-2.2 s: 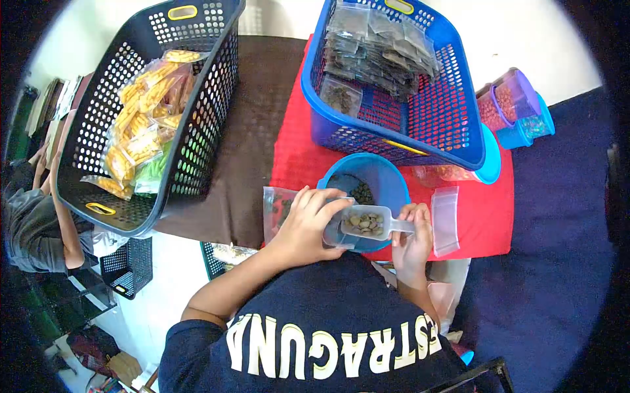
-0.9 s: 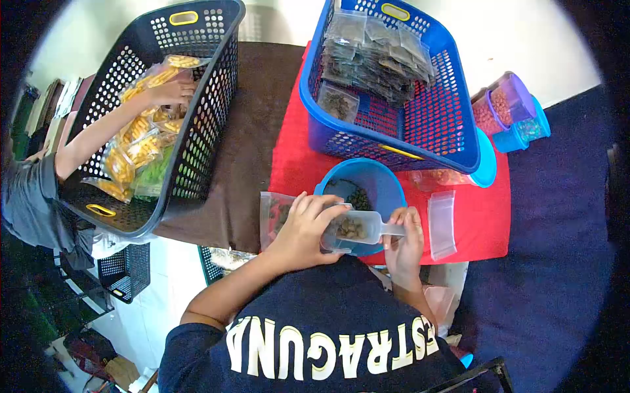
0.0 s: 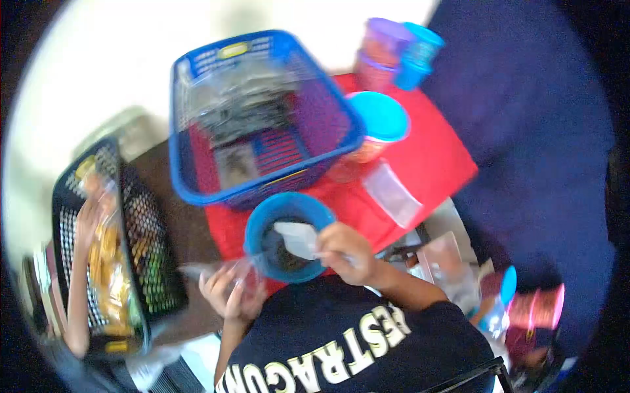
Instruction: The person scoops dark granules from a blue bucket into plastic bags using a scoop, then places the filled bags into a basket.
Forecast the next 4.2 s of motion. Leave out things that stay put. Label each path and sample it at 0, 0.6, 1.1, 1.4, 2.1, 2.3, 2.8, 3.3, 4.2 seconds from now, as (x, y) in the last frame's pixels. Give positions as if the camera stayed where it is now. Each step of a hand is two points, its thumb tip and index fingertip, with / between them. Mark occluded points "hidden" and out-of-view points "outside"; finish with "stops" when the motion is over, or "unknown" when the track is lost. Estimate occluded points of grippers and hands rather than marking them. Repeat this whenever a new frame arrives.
translucent plastic scoop: (305, 242) (332, 246) (314, 255) (299, 249) (282, 231) (277, 227) (267, 217) (280, 222) (274, 240)
clear zip bag with dark granules: (236, 280) (245, 278) (246, 259) (252, 270) (280, 272) (277, 273) (264, 286) (249, 284) (249, 280)
blue plastic bucket: (289, 237) (289, 237) (289, 237) (297, 241) (322, 238) (315, 235) (292, 227) stops
left hand: (262, 283)/(239, 278) (257, 261)/(242, 228) (255, 262)/(241, 230) (257, 274)/(255, 238) (280, 261)/(278, 232) (277, 264)/(272, 233) (279, 300)/(268, 260) (261, 290)/(254, 259) (262, 287)/(257, 255)
right hand: (322, 256)/(323, 256) (331, 265)/(333, 259) (325, 267)/(325, 261) (308, 265)/(307, 258) (304, 248)/(297, 243) (286, 245)/(281, 238) (260, 236)/(261, 232) (276, 225)/(281, 221) (300, 218)/(299, 223)

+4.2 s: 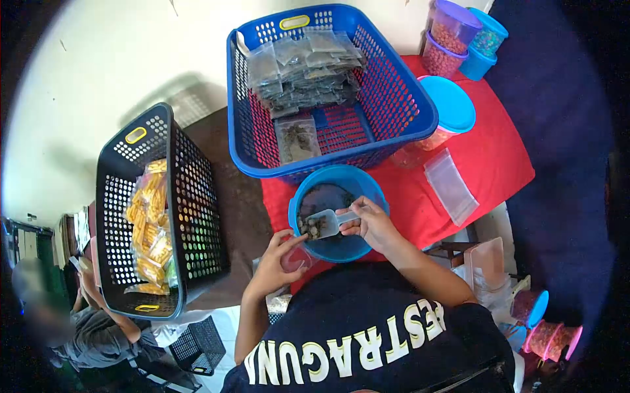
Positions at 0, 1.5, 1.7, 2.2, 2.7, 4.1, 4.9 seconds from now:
translucent plastic scoop: (326, 223) (383, 210) (382, 212) (385, 211) (381, 228) (380, 220) (369, 235)
clear zip bag with dark granules: (293, 261) (310, 259) (333, 262) (333, 255) (336, 271) (346, 256) (333, 260)
left hand: (305, 270)/(306, 237) (338, 271)/(285, 231) (358, 275)/(315, 235) (356, 257)/(318, 239) (375, 266)/(341, 237) (376, 256)/(345, 229) (364, 266)/(315, 236)
right hand: (355, 203)/(353, 208) (415, 187)/(411, 196) (414, 190)/(410, 198) (422, 186)/(416, 193) (416, 191)/(412, 197) (409, 186)/(409, 193) (407, 232)/(404, 231)

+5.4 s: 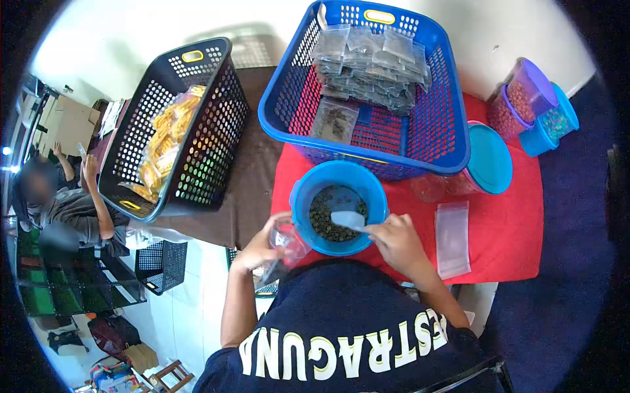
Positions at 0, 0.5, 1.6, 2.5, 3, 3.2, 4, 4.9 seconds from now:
translucent plastic scoop: (352, 221) (354, 214) (343, 236) (374, 212) (389, 215) (387, 213) (374, 222) (361, 222)
clear zip bag with dark granules: (283, 251) (298, 246) (306, 246) (291, 251) (275, 252) (274, 236) (315, 231) (313, 232)
blue plastic bucket: (339, 208) (339, 208) (349, 219) (349, 211) stops
left hand: (291, 253)/(292, 215) (302, 255)/(301, 219) (314, 261)/(315, 218) (301, 258)/(299, 216) (277, 242)/(265, 219) (274, 230)/(261, 208) (336, 253)/(317, 202) (334, 250)/(314, 205)
right hand: (374, 237)/(371, 230) (361, 227)/(359, 219) (354, 240)/(353, 232) (406, 212)/(403, 210) (422, 210)/(421, 209) (424, 211)/(424, 211) (423, 208)/(424, 206) (408, 206)/(409, 205)

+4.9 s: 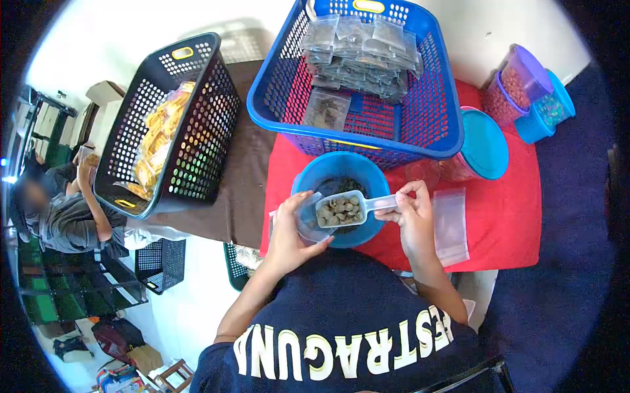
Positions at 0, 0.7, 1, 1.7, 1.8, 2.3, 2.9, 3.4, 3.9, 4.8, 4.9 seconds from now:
translucent plastic scoop: (352, 208) (384, 203) (388, 204) (442, 189) (435, 180) (428, 181) stops
clear zip bag with dark granules: (305, 221) (240, 225) (260, 231) (282, 235) (296, 240) (313, 252) (343, 229) (347, 234) (353, 236) (356, 241) (333, 219)
left hand: (328, 239)/(304, 193) (181, 234)/(186, 179) (227, 256)/(213, 188) (224, 239)/(233, 184) (253, 248)/(255, 191) (303, 272)/(300, 211) (309, 224)/(313, 217) (311, 229)/(318, 226) (338, 238)/(336, 237) (344, 242)/(341, 242) (287, 208)/(295, 208)
right hand: (401, 192)/(402, 190) (426, 203)/(427, 201) (411, 218)/(412, 216) (451, 213)/(452, 209) (441, 200)/(445, 198) (418, 218)/(435, 203) (379, 230)/(378, 224) (385, 231)/(384, 235) (374, 238)/(373, 231) (382, 239)/(388, 236) (386, 242)/(390, 225)

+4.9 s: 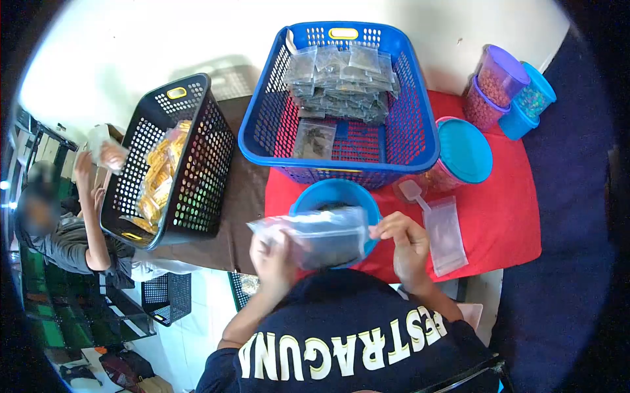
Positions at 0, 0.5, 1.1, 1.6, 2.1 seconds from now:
clear zip bag with dark granules: (319, 237) (490, 207) (489, 156) (310, 112) (308, 144)
left hand: (278, 230)/(285, 230) (282, 223)/(280, 209) (282, 232)/(271, 218) (256, 237)/(246, 229) (254, 252)/(244, 243)
right hand: (369, 253)/(372, 237) (474, 226)/(467, 212) (483, 193)/(497, 173) (324, 133)/(324, 120) (318, 155)/(332, 154)

